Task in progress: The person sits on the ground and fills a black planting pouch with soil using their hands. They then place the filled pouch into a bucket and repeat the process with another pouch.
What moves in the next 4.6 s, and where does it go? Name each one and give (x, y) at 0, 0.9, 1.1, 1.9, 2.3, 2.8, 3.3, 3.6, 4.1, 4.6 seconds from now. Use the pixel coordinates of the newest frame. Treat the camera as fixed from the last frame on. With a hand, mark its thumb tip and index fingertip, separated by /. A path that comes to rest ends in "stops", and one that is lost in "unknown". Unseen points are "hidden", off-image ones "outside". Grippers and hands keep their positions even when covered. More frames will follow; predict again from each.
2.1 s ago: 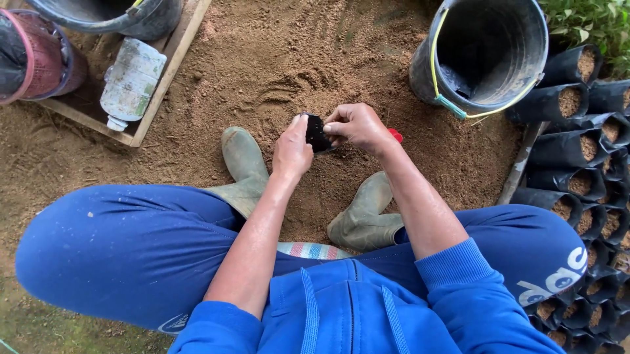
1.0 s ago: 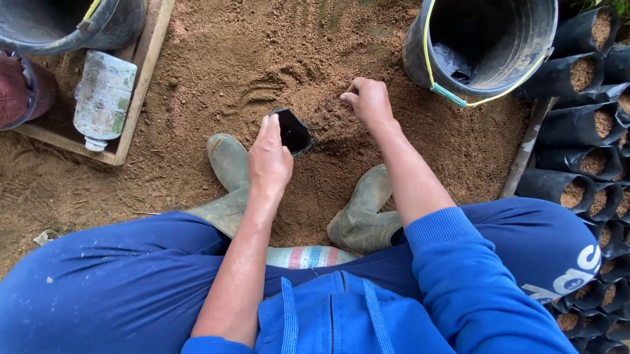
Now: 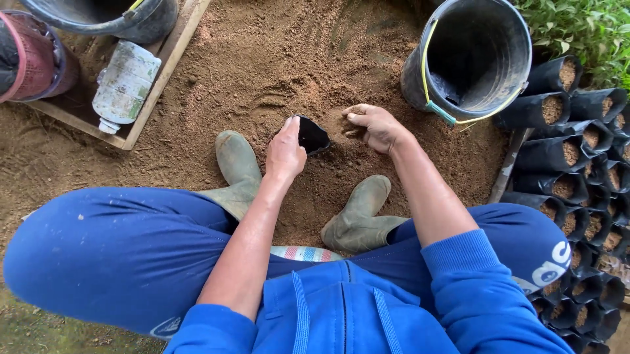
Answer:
right hand: (347, 118)/(343, 113) (317, 131)/(316, 134) (313, 128)/(314, 135) (315, 132)/(314, 129) (319, 127)/(318, 123) (333, 174)/(349, 167) (337, 148)/(334, 149) (331, 126)/(325, 120) (309, 136)/(311, 135) (360, 117)/(354, 115)

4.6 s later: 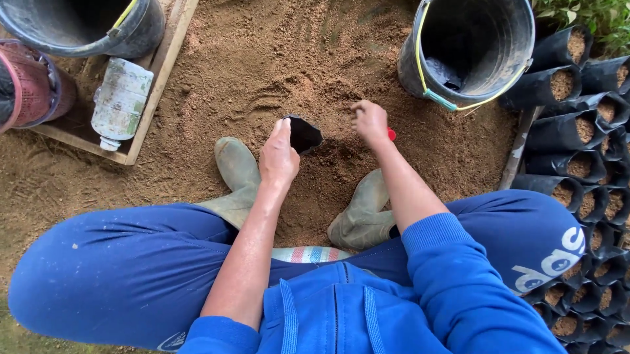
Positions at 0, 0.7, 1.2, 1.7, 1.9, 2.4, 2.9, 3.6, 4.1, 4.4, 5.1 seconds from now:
left hand: (283, 154)/(287, 124) (288, 152)/(288, 119) (290, 152)/(290, 120) (283, 152)/(293, 121) (286, 152)/(294, 126) (294, 150)/(293, 128) (290, 150)/(294, 140) (288, 151)/(288, 136) (280, 146)/(284, 128) stops
right hand: (356, 112)/(350, 110) (329, 130)/(332, 125) (303, 115)/(311, 116) (305, 121)/(305, 128) (299, 123)/(305, 127) (306, 134)/(303, 120) (315, 134)/(309, 125) (309, 134)/(310, 135) (336, 128)/(336, 129) (346, 156)/(349, 153) (326, 155)/(327, 157)

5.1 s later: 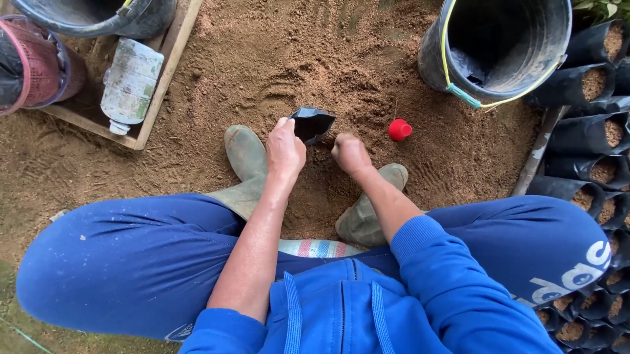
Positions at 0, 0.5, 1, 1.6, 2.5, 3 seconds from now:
left hand: (292, 140)/(296, 125) (298, 145)/(297, 117) (302, 146)/(301, 115) (303, 147)/(304, 115) (301, 144)/(298, 111) (298, 146)/(304, 119)
right hand: (337, 149)/(338, 151) (332, 130)/(344, 114) (338, 121)/(335, 115) (315, 127)/(314, 123) (352, 99)/(370, 98) (329, 125)/(334, 120)

